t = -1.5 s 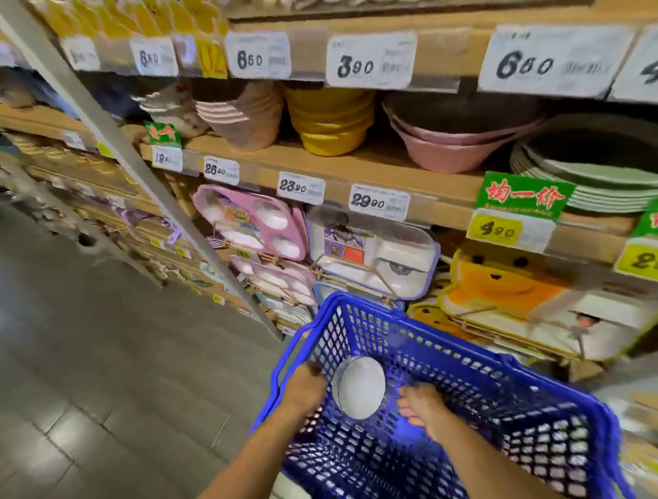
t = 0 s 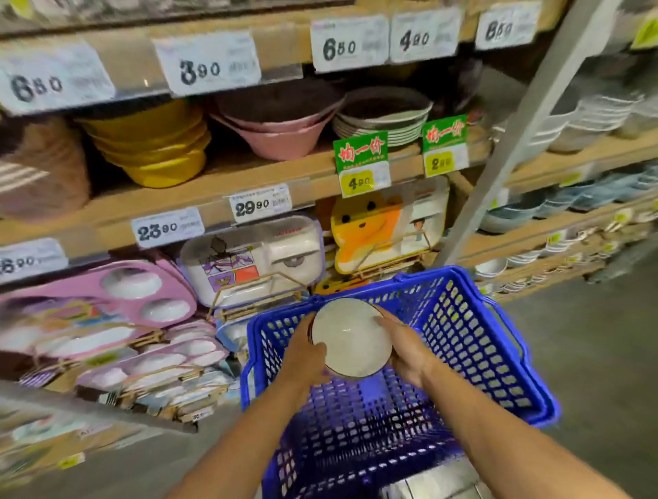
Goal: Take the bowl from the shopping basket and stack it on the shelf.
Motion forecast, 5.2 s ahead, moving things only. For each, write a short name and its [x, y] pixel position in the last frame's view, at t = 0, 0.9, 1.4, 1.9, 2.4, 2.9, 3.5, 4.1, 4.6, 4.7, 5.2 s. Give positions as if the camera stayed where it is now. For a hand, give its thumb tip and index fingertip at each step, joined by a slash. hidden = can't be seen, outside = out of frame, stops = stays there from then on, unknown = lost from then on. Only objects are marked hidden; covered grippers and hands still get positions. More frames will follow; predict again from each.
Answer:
white bowl with green floral pattern: [351, 337] outside outside outside outside outside outside outside outside stops
left hand: [320, 348]/[315, 311] outside outside outside outside outside outside outside outside outside outside
right hand: [374, 319]/[363, 308] outside outside outside outside outside outside outside outside outside outside

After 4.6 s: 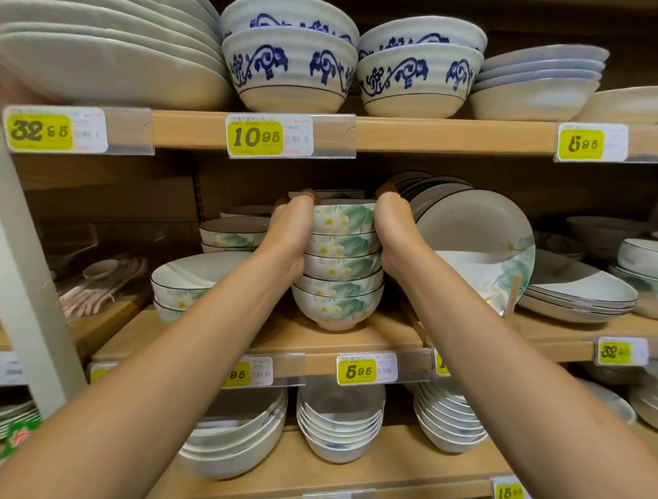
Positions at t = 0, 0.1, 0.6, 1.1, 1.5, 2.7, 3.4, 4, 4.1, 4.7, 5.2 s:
left hand: [312, 198]/[314, 201] [302, 203]/[314, 204] [297, 198]/[306, 200] [290, 178]/[294, 198] [282, 187]/[307, 214] [298, 198]/[303, 194] [233, 212]/[238, 220] [175, 276]/[199, 272] [176, 282]/[193, 268] [173, 267]/[186, 264] [212, 223]/[218, 229]
right hand: [383, 189]/[370, 205] [379, 196]/[366, 210] [387, 198]/[368, 212] [379, 187]/[374, 204] [373, 190]/[370, 211] [366, 183]/[365, 189] [326, 183]/[330, 186] [216, 273]/[284, 245] [224, 276]/[273, 248] [232, 265]/[281, 242] [237, 233]/[248, 220]

